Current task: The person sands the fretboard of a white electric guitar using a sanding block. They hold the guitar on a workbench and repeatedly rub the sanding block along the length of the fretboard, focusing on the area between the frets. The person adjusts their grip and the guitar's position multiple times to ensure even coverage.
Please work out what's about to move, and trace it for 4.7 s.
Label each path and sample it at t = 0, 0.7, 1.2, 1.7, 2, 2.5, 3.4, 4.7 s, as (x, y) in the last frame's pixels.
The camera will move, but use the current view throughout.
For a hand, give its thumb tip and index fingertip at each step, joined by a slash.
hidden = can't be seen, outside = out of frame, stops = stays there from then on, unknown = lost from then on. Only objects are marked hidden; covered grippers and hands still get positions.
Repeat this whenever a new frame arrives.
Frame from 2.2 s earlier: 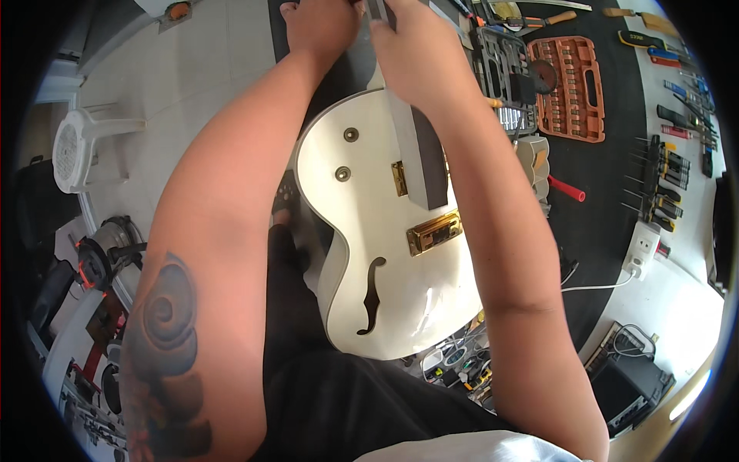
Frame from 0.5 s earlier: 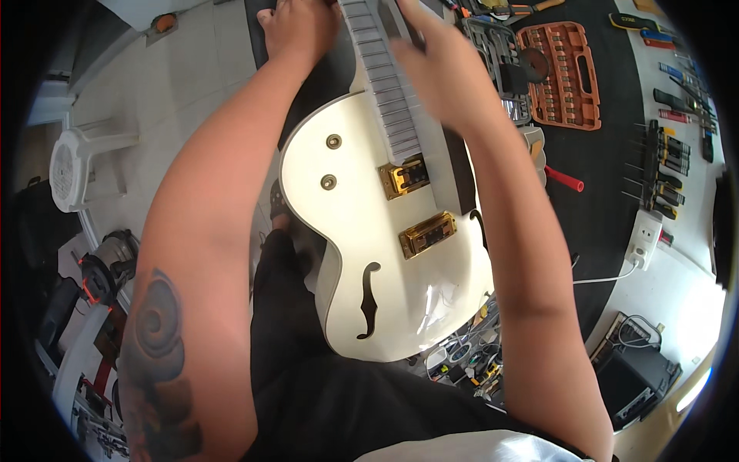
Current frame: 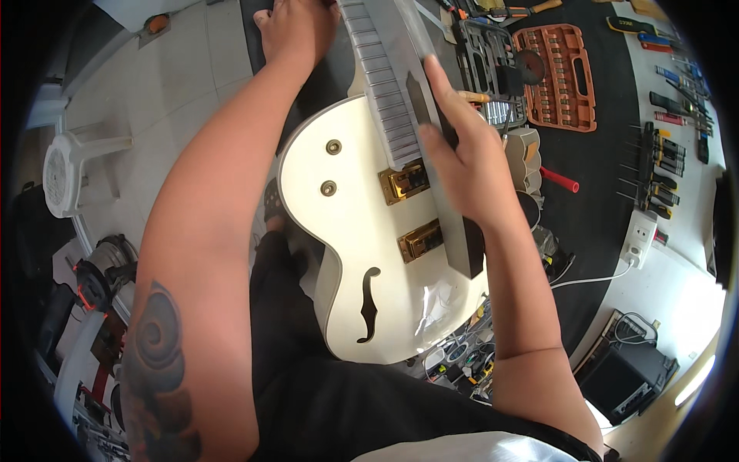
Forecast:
long metal sanding beam: (420, 102) (426, 89) (429, 91) (414, 59) (422, 91) (418, 73) (403, 47) (410, 98)
right hand: (420, 101)/(421, 39) (434, 142)/(451, 77) (433, 131)/(443, 66) (422, 99)/(425, 36) (427, 126)/(433, 65) (428, 121)/(434, 57) (398, 61)/(400, 4) (410, 125)/(409, 54)

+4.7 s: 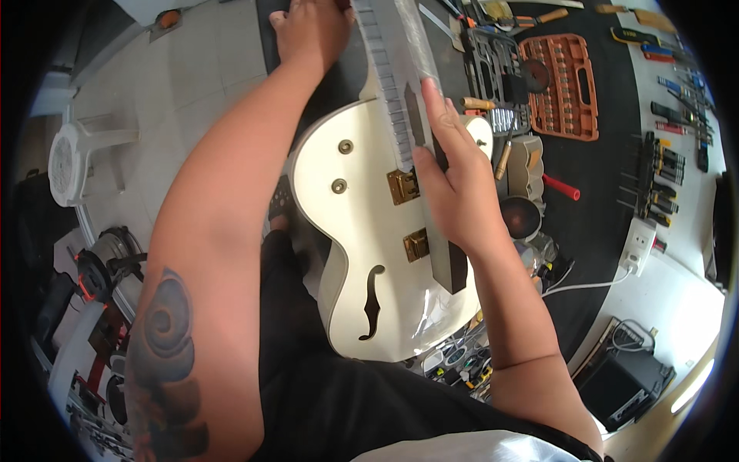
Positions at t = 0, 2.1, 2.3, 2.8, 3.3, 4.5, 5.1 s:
long metal sanding beam: (420, 106) (398, 72) (386, 33) (394, 80) (408, 115) (403, 109) (393, 39)
right hand: (419, 132)/(420, 64) (408, 101)/(402, 35) (390, 41)/outside (399, 110)/(398, 42) (409, 140)/(409, 70) (407, 145)/(406, 76) (394, 37)/outside

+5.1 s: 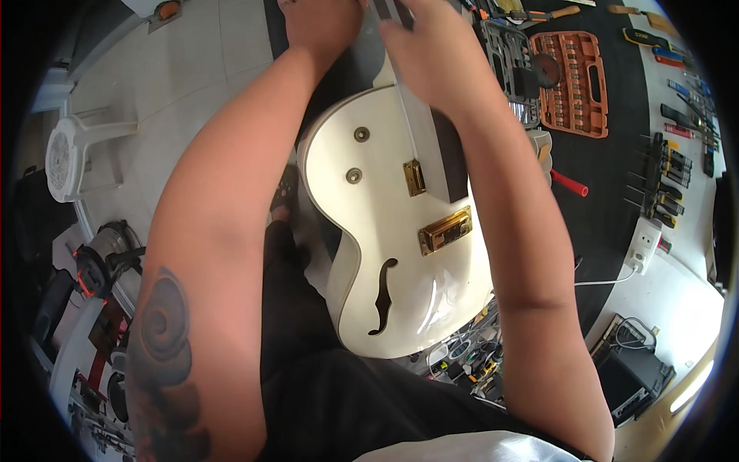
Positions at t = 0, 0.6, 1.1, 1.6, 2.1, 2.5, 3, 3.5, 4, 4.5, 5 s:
long metal sanding beam: (398, 25) (412, 97) (406, 88) (398, 27) (413, 27) (410, 25) (408, 69) (408, 93) (401, 46) (415, 19) (403, 33)
right hand: (400, 23)/outside (411, 125)/(409, 57) (414, 121)/(403, 50) (398, 34)/outside (414, 39)/outside (407, 19)/outside (415, 95)/(410, 23) (412, 124)/(402, 51) (399, 62)/outside (406, 28)/outside (408, 53)/outside

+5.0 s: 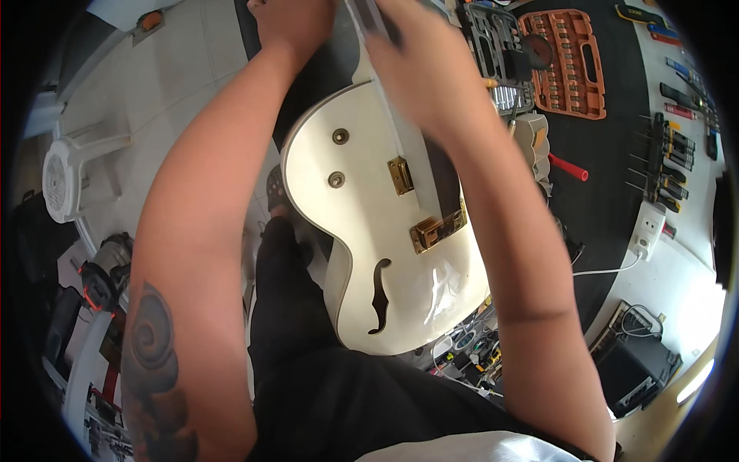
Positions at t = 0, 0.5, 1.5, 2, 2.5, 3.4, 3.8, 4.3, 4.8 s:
long metal sanding beam: (381, 23) (401, 82) (419, 13) (420, 25) (457, 17) (518, 237) (463, 290) (238, 265) hidden
left hand: outside outside outside outside outside (323, 6)/outside (229, 175)/(215, 106) (174, 215)/(235, 185) unknown
right hand: (387, 43)/outside (405, 104)/(391, 32) (413, 27)/outside (417, 53)/outside outside (501, 330)/(538, 278) (457, 353)/(485, 306) (345, 390)/(337, 338) unknown

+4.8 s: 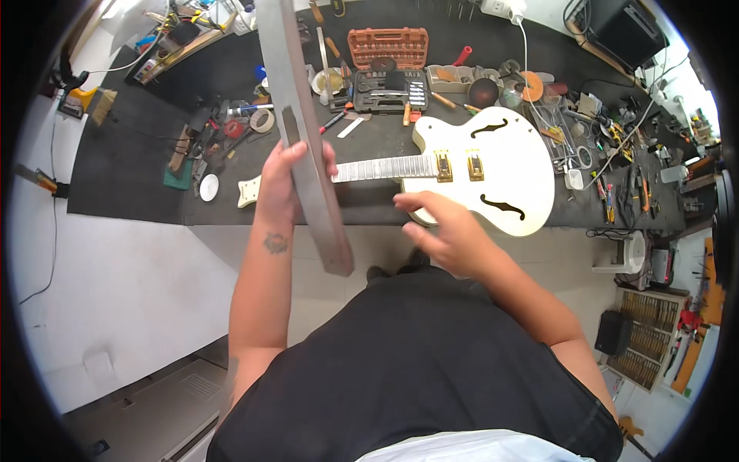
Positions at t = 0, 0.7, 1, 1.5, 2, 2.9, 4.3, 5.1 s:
long metal sanding beam: (300, 139) (298, 105) (337, 128) (378, 163) (388, 159) (384, 163) (413, 157) (399, 163)
left hand: (302, 147)/(322, 140) (292, 111)/(312, 97) (327, 151)/(324, 134) (369, 168)/(372, 152) (379, 165)/(392, 146) (390, 165)/(421, 151) (406, 161)/(439, 149) (399, 166)/(431, 154)
right hand: (415, 226)/(407, 198) (416, 223)/(411, 202) (406, 219)/(408, 208) (461, 209)/(465, 203) (523, 174)/(532, 172) (536, 174)/(550, 177) stops

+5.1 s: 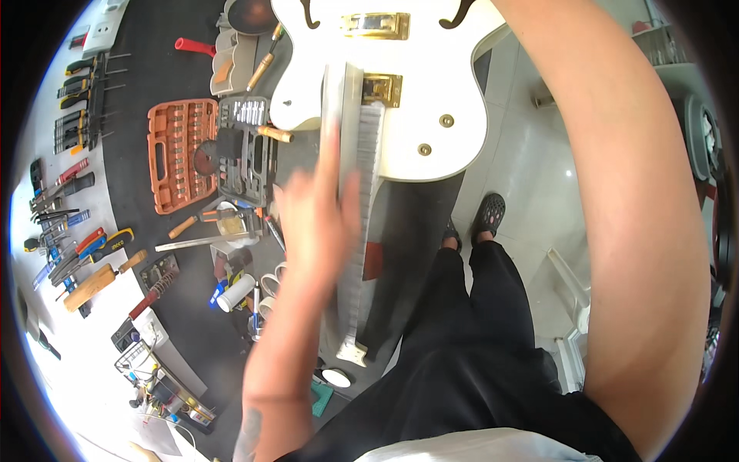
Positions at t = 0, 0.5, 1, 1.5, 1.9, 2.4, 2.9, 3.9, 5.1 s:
long metal sanding beam: (337, 182) (339, 232) (352, 144) (353, 206) (356, 231) (355, 177) (353, 152) (345, 141) (329, 162)
left hand: (346, 178)/(326, 117) (348, 215)/(331, 159) (359, 163)/(343, 95) (364, 198)/(347, 136) (365, 215)/(351, 157) (363, 183)/(348, 120) (360, 174)/(339, 110) (353, 163)/(334, 100) (333, 178)/(310, 116)

